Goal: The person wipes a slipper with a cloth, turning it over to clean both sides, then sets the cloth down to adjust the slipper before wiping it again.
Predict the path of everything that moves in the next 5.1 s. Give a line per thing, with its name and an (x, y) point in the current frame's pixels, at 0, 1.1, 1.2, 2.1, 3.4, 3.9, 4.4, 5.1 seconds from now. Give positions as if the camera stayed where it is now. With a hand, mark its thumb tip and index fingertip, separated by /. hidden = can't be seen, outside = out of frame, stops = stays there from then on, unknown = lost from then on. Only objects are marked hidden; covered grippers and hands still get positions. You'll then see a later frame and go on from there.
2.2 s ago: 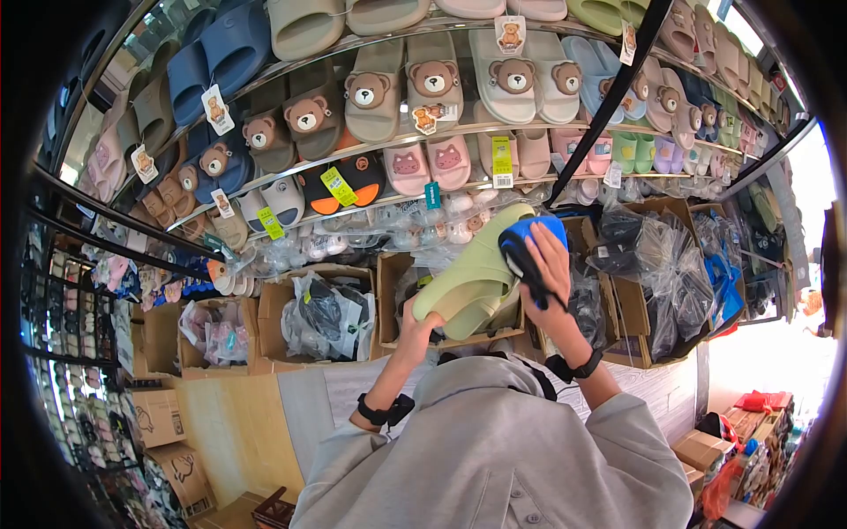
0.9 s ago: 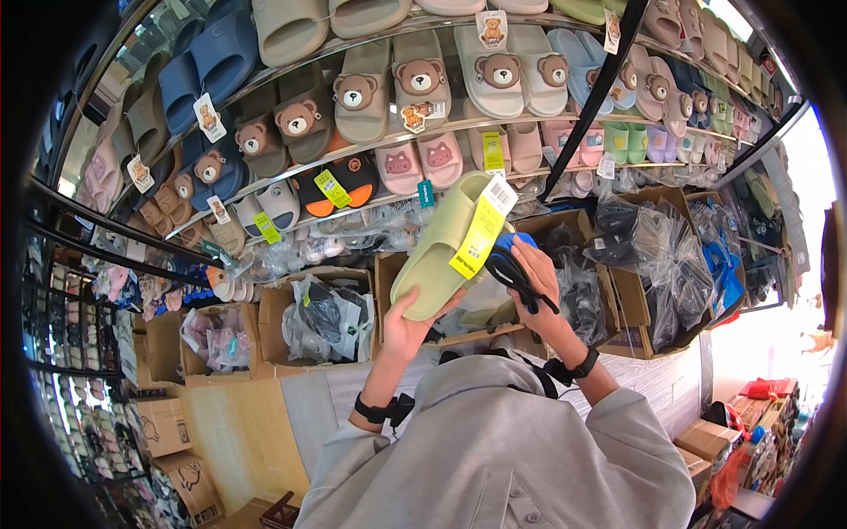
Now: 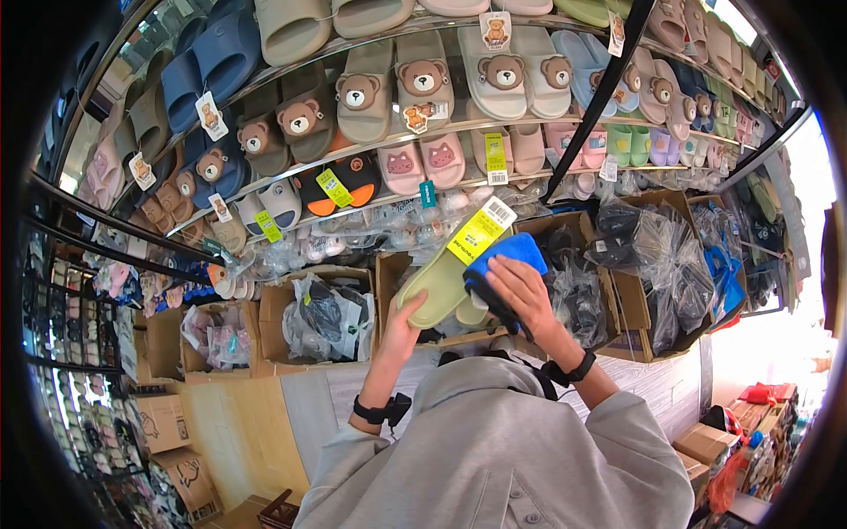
light green slipper with yellow tag: (450, 268) (453, 276) (450, 277) (444, 265) (444, 271) (452, 269) (454, 265) (451, 243)
light green slipper: (474, 309) (479, 309) (475, 317) (468, 315) hidden (484, 301) (490, 294) (500, 242)
blue cloth mitt with black trim: (506, 271) (517, 251) (502, 265) (494, 264) (495, 266) (516, 250) (528, 244) (486, 306)
right hand: (497, 301)/(488, 271) (495, 270)/(504, 230) (476, 294)/(481, 252) (478, 299)/(468, 267) (489, 299)/(467, 276) (493, 272)/(504, 234) (513, 268)/(516, 232) (484, 334)/(471, 301)

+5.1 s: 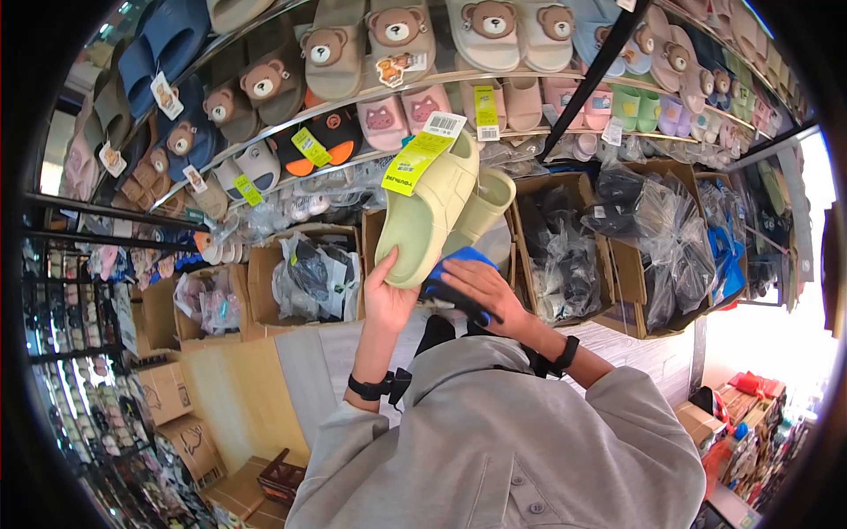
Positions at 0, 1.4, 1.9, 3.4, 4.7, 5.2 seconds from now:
light green slipper with yellow tag: (426, 209) (368, 259) (344, 264) (370, 266) (365, 257) (330, 235)
light green slipper: (482, 209) (420, 264) hidden (429, 229) hidden hidden
blue cloth mitt with black trim: (462, 280) (442, 262) (403, 268) (429, 273) (403, 276) (373, 311)
left hand: (388, 250)/(405, 230) (325, 288)/(340, 272) (304, 296)/(324, 276) (342, 314)/(357, 281) (346, 267)/(357, 257) (310, 247)/(319, 233)
right hand: (459, 310)/(444, 275) (426, 258)/(438, 245) (391, 275)/(387, 253) (413, 260)/(425, 244) (392, 285)/(387, 264) (376, 322)/(378, 306)

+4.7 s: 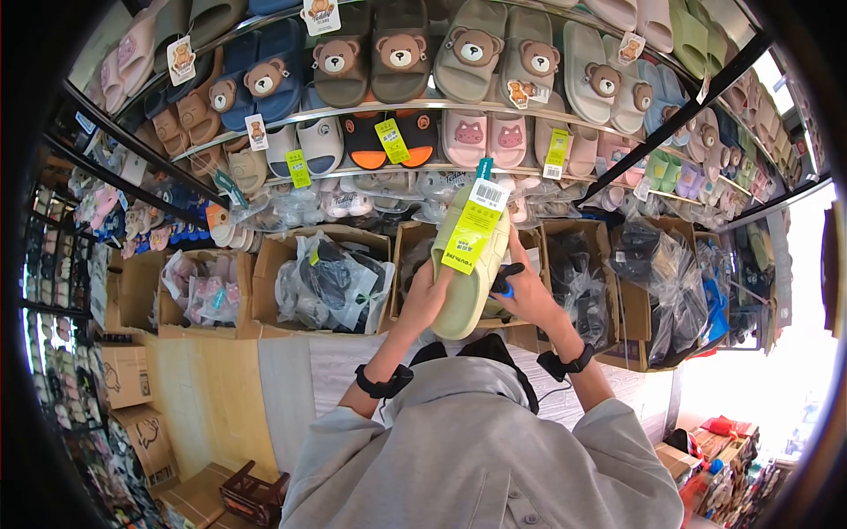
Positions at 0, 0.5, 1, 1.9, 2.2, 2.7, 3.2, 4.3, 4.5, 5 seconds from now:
light green slipper with yellow tag: (468, 258) (450, 227) (452, 224) (450, 265) (444, 270) (441, 278) (437, 288) (452, 293) (486, 248) (515, 284)
blue cloth mitt with black trim: (504, 282) (469, 315) (455, 317) (506, 303) (512, 294) (533, 252) (530, 240) (506, 252) (484, 295) (574, 235)
left hand: (451, 264)/(456, 258) (426, 234)/(433, 222) (423, 227)/(435, 219) (424, 259)/(441, 258) (429, 264)/(441, 258) (427, 274)/(439, 270) (423, 282)/(432, 277) (445, 275)/(450, 266) (462, 282)/(465, 266) (507, 260)/(508, 257)
right hand: (491, 291)/(490, 269) (472, 325)/(473, 310) (467, 332)/(461, 316) (515, 277)/(491, 264) (538, 259)/(508, 254) (567, 216)/(533, 212) (558, 207)/(526, 200) (482, 284)/(488, 246) (482, 330)/(458, 317) (562, 269)/(564, 229)

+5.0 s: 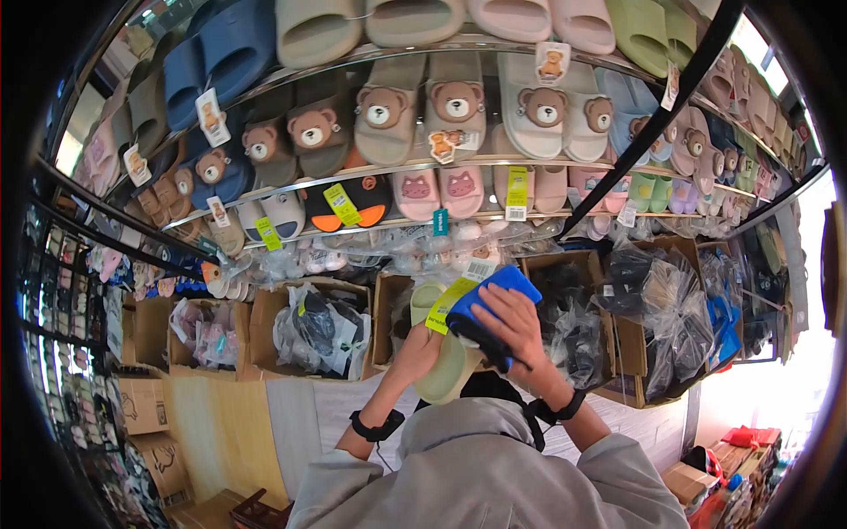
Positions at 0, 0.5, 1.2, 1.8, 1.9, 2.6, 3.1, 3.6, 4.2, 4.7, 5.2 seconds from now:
light green slipper with yellow tag: (453, 350) (505, 342) (518, 349) (519, 364) (507, 367) (477, 351) (475, 363) (468, 378) (460, 390) (473, 368) (460, 372)
light green slipper: (426, 302) hidden hidden (484, 322) (480, 322) hidden hidden hidden hidden hidden hidden
blue cloth mitt with black trim: (492, 311) (551, 299) (570, 298) (570, 317) (560, 327) (545, 308) (527, 329) (515, 340) (501, 360) (527, 334) (514, 347)
left hand: (442, 328)/(447, 322) (495, 322)/(498, 310) (506, 333)/(511, 326) (507, 344)/(511, 337) (498, 343)/(501, 336) (459, 329)/(465, 324) (459, 340)/(468, 330) (465, 346)/(469, 321) (462, 351)/(460, 327) (457, 343)/(463, 328) (448, 337)/(455, 327)
right hand: (479, 347)/(476, 307) (538, 332)/(540, 287) (551, 334)/(555, 291) (551, 352)/(555, 310) (542, 367)/(544, 326) (520, 336)/(533, 291) (509, 359)/(512, 319) (491, 386)/(498, 333) (489, 406)/(475, 376) (505, 364)/(514, 320) (501, 374)/(502, 338)

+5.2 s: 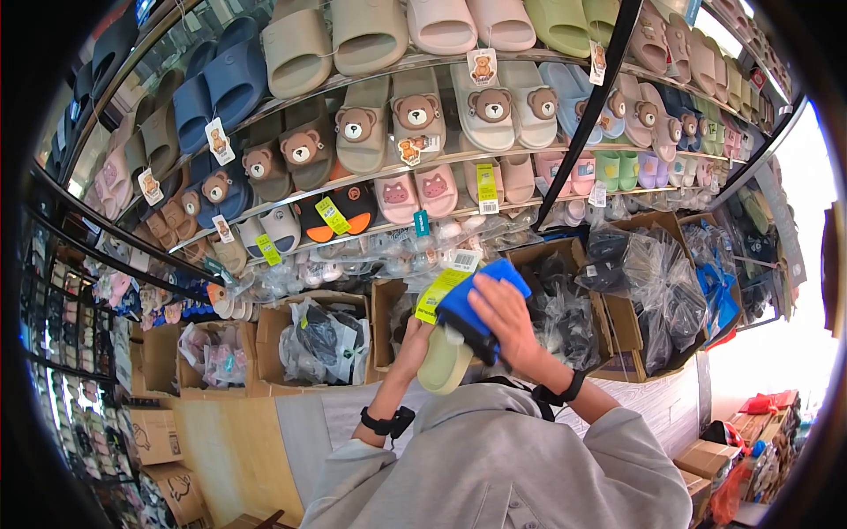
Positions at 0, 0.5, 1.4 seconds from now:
light green slipper with yellow tag: (446, 346) (454, 296) (451, 341)
blue cloth mitt with black trim: (482, 304) (466, 329) hidden
right hand: (476, 333)/(469, 295) (464, 362)/(439, 343) unknown

